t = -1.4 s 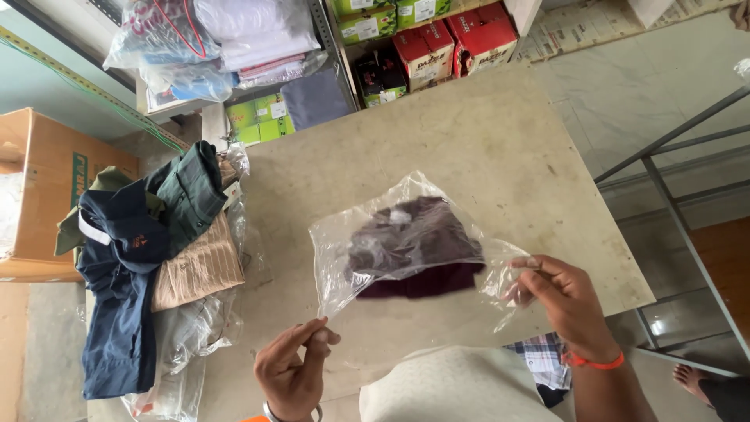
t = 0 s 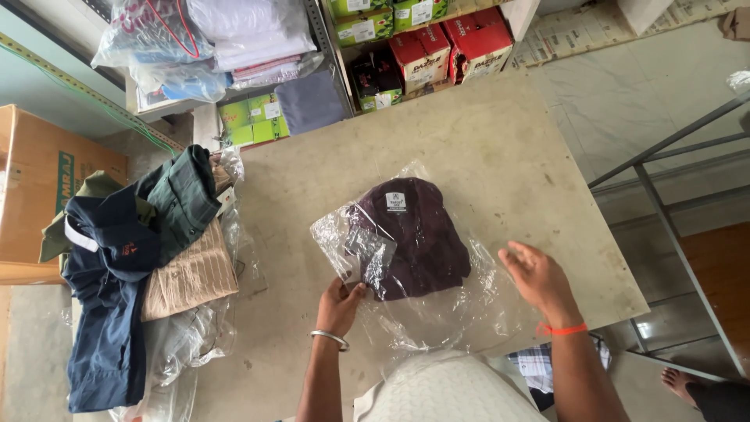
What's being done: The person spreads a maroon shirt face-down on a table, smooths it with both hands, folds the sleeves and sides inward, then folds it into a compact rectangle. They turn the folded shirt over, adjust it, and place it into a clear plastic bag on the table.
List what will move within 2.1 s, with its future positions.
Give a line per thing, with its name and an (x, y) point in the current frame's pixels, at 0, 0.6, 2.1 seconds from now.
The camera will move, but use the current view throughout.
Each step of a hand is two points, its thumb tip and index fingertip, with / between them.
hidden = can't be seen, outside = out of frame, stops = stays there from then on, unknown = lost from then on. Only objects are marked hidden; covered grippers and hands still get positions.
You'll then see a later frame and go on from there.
maroon shirt in clear plastic bag: (408, 241) (407, 238) (393, 229)
left hand: (361, 283)/(356, 273) (364, 283)/(354, 286) (382, 288)/(336, 257)
right hand: (497, 256)/(507, 245) (440, 201)/(442, 200) (436, 300)/(452, 231)

